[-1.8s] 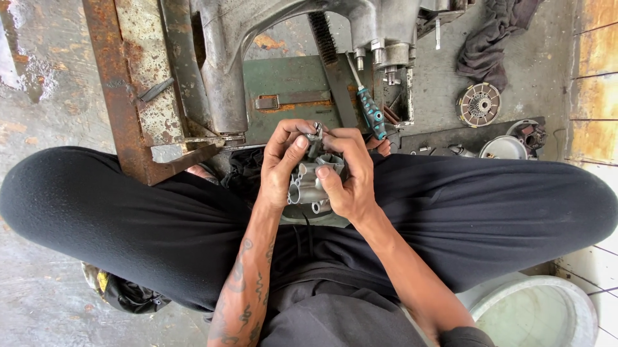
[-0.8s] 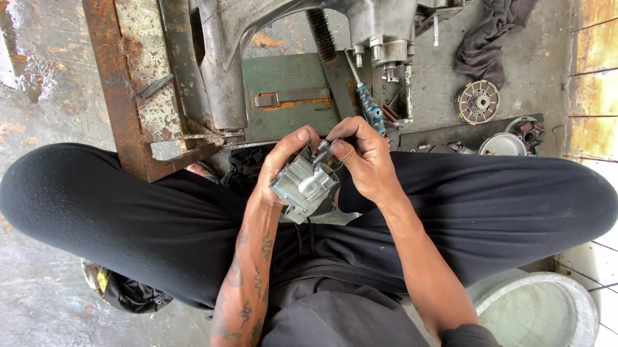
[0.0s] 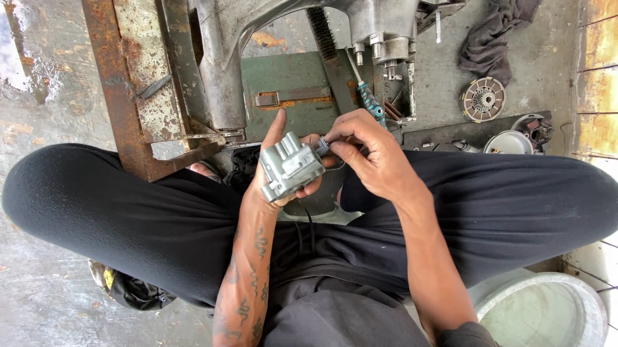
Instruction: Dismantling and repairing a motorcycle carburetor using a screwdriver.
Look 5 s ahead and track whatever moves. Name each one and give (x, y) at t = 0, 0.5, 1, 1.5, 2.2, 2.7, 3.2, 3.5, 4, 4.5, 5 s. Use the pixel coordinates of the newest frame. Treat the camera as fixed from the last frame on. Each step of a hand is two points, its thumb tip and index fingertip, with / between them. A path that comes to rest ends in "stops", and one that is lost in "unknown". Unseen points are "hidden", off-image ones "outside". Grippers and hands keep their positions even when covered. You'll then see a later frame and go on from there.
silver metal carburetor: (292, 167) (301, 174) (312, 152) (320, 131) (318, 147) (305, 115) (307, 130) (308, 146) (312, 145) (305, 161) (241, 110)
teal and black handled screwdriver: (367, 97) (367, 97) (367, 97) (367, 97) (367, 97) (367, 97) (366, 98) (373, 106) (341, 122) (383, 111) (357, 35)
left hand: (273, 112)/(319, 145) (294, 121)/(318, 145) (311, 135)/(308, 113) (320, 130)/(317, 105) (320, 128)/(328, 124) (316, 125)/(321, 115) (298, 119)/(308, 112) (287, 117)/(308, 125) (306, 134)/(305, 111) (311, 142)/(312, 123) (273, 89)/(279, 69)
right hand: (337, 144)/(332, 136) (335, 143)/(336, 144) (338, 137)/(333, 121) (312, 152)/(331, 101) (327, 157)/(316, 117) (344, 134)/(343, 104) (362, 123)/(380, 105) (380, 122)/(396, 112) (334, 138)/(338, 133) (385, 132)/(395, 102) (394, 81)/(401, 26)

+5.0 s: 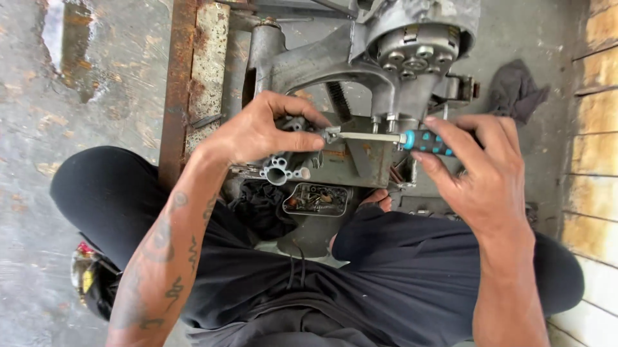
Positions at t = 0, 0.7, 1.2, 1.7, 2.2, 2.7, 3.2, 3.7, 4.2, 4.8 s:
silver metal carburetor: (290, 154) (271, 161) (282, 160) (280, 162) (280, 168) (279, 183) (287, 186) (287, 168) (284, 170) (285, 175)
teal and black handled screwdriver: (410, 141) (383, 124) (394, 133) (390, 138) (386, 148) (385, 176) (389, 180) (401, 157) (397, 158) (389, 159)
left hand: (321, 144)/(326, 128) (300, 150)/(310, 133) (308, 155)/(316, 133) (310, 158)/(316, 136) (309, 164)/(317, 144) (313, 180)/(320, 159) (318, 181)/(323, 161) (316, 153)/(321, 140) (317, 157)/(323, 147) (318, 164)/(324, 151)
right hand: (415, 158)/(428, 122) (405, 153)/(410, 108) (408, 166)/(410, 123) (407, 169)/(408, 128) (405, 177)/(400, 138) (395, 198)/(394, 167) (393, 208)/(392, 177) (405, 184)/(430, 153) (399, 189)/(400, 150) (398, 189)/(393, 153)

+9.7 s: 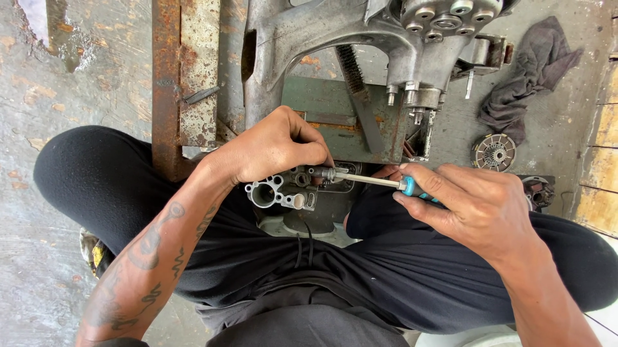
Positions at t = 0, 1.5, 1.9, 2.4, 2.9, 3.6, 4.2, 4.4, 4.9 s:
silver metal carburetor: (286, 182) (308, 142) (310, 146) (312, 151) (320, 159) (330, 164) (330, 168) (329, 169) (326, 177)
teal and black handled screwdriver: (408, 185) (397, 137) (393, 140) (384, 135) (413, 92) stops
left hand: (323, 155)/(328, 163) (316, 96)/(331, 109) (309, 97)/(325, 106) (312, 99)/(330, 105) (327, 115)/(346, 119) (335, 126)/(348, 131) (338, 131)/(351, 139) (338, 129)/(355, 137) (338, 127)/(361, 149)
right hand: (405, 197)/(409, 168) (394, 157)/(398, 142) (390, 150)/(408, 138) (381, 143)/(399, 130) (381, 119)/(383, 96) (360, 145)/(366, 114) (375, 139)/(373, 115) (376, 138)/(375, 115) (375, 141)/(378, 122)

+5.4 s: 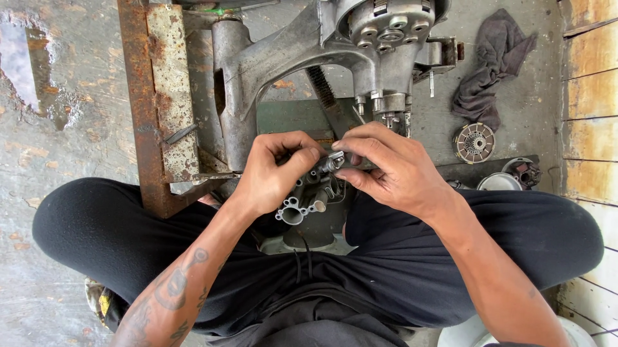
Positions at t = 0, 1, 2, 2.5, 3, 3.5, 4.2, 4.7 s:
silver metal carburetor: (307, 190) (301, 165) (314, 187) (315, 190) (313, 193) (307, 188) (300, 195) (306, 161)
left hand: (314, 154)/(323, 161) (323, 182)/(323, 168) (307, 159)/(321, 153) (306, 154)/(323, 158) (307, 153)/(326, 163) (295, 142)/(318, 156) (299, 131)/(317, 157) (292, 118)/(319, 130)
right hand: (341, 174)/(339, 145) (346, 186)/(341, 169) (343, 174)/(345, 167) (341, 171)/(341, 140) (341, 164)/(347, 139) (337, 163)/(336, 130) (332, 184)/(328, 158) (343, 150)/(353, 130)

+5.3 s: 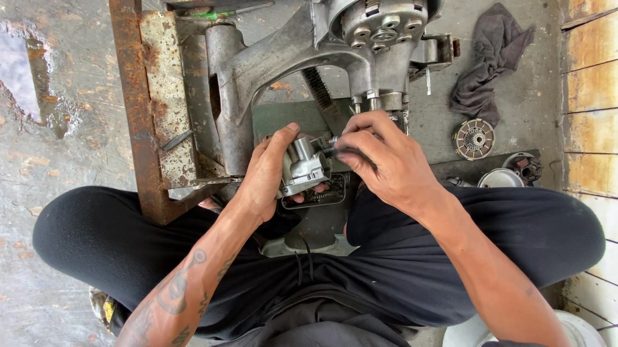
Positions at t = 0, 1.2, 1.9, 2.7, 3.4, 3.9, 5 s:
silver metal carburetor: (307, 166) (310, 170) (309, 166) (313, 178) (313, 179) (313, 163) (319, 163)
left hand: (291, 127)/(313, 147) (301, 128)/(323, 146) (289, 122)/(335, 147) (302, 134)/(345, 165) (299, 135)/(343, 167) (297, 127)/(318, 145) (313, 156)/(316, 128)
right hand: (341, 156)/(341, 143) (345, 152)/(355, 148) (343, 154)/(338, 128) (341, 171)/(347, 145) (340, 171)/(345, 142) (342, 163)/(344, 136) (348, 159)/(350, 144)

